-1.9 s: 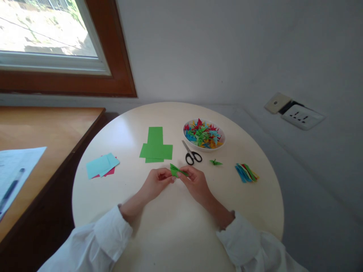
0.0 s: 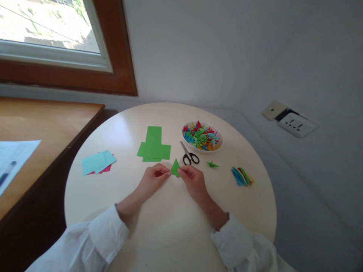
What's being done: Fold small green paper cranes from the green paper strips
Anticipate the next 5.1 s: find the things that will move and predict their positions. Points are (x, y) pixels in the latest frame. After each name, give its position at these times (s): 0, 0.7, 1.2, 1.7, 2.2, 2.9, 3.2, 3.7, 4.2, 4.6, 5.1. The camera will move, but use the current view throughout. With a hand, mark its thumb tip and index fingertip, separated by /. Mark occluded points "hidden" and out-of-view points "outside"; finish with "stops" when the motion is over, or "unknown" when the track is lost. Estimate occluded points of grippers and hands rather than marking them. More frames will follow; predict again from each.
folded green origami paper: (175, 168) (175, 168) (175, 169) (174, 170) (174, 170) (176, 171) (175, 171) (170, 164) (172, 167) stops
left hand: (174, 173)/(170, 177) (172, 173)/(169, 177) (173, 173)/(169, 177) (173, 174)/(168, 179) (172, 175)/(168, 178) (172, 174)/(170, 178) (173, 175)/(169, 179) (167, 167)/(164, 169) (169, 168)/(167, 170) (168, 169)/(168, 171) (167, 169)/(164, 170)
right hand: (178, 170)/(178, 174) (178, 170)/(178, 174) (177, 171)/(177, 174) (174, 173)/(175, 175) (172, 176)/(173, 177) (175, 174)/(175, 177) (175, 174)/(176, 178) (180, 171)/(178, 177) stops

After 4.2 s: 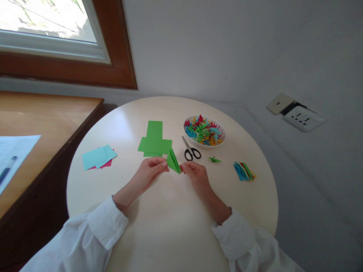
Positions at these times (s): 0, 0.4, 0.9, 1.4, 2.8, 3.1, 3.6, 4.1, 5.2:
folded green origami paper: (173, 162) (173, 162) (172, 163) (169, 166) (168, 175) (171, 171) (173, 171) (173, 170) (178, 167)
left hand: (170, 163)/(168, 165) (169, 164)/(169, 166) (168, 164)/(165, 165) (168, 165)/(168, 162) (174, 168)/(173, 164) (171, 166)/(172, 162) (175, 171)/(175, 168) (176, 170)/(175, 169) (175, 171)/(173, 171)
right hand: (182, 165)/(180, 170) (182, 164)/(180, 169) (182, 165)/(179, 170) (179, 167)/(179, 160) (173, 173)/(170, 173) (177, 168)/(173, 169) (176, 168)/(173, 170) (175, 170)/(173, 169) (179, 166)/(178, 170)

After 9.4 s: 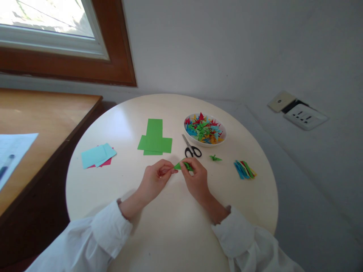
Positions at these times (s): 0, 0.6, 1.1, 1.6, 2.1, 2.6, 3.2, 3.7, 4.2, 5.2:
folded green origami paper: (180, 166) (180, 166) (180, 167) (182, 170) (182, 170) (183, 170) (182, 170) (182, 170) (180, 171) (172, 165)
right hand: (182, 163)/(181, 165) (182, 163)/(181, 165) (181, 164)/(180, 166) (179, 166)/(178, 169) (179, 166)/(178, 169) (179, 166)/(177, 169) (179, 166)/(177, 168) (177, 168)/(176, 170) (175, 170)/(174, 171) (180, 166)/(176, 164)

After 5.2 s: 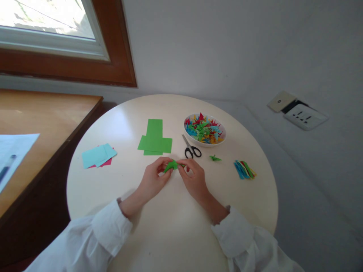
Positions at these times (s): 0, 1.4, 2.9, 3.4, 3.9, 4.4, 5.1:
folded green origami paper: (172, 165) (171, 163) (166, 168) stops
left hand: (173, 170)/(174, 163) (165, 167)/(169, 167) (172, 167)/(170, 169) (172, 168)/(169, 170) (172, 168)/(169, 169) (172, 168)/(168, 168) (170, 167)/(169, 166)

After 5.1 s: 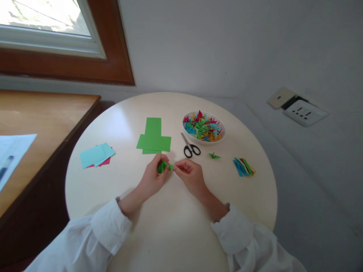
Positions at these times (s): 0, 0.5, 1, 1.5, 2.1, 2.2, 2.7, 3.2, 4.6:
folded green origami paper: (163, 167) (163, 166) (163, 166) (164, 168) (165, 164) (167, 162) (169, 155) (170, 155) (171, 160)
left hand: (169, 166)/(168, 164) (169, 165)/(167, 163) (169, 166)/(167, 163) (169, 167)/(168, 164) (167, 162)/(168, 158) (165, 159)/(165, 155) (169, 158)/(167, 153) (172, 160)/(167, 155) (168, 163)/(163, 159)
right hand: (173, 168)/(175, 168) (174, 165)/(176, 165) (172, 167)/(174, 162) (171, 168)/(172, 162) (172, 164)/(174, 158) (174, 162)/(175, 155) (175, 158)/(173, 154) (174, 158)/(171, 158) (175, 161)/(169, 163)

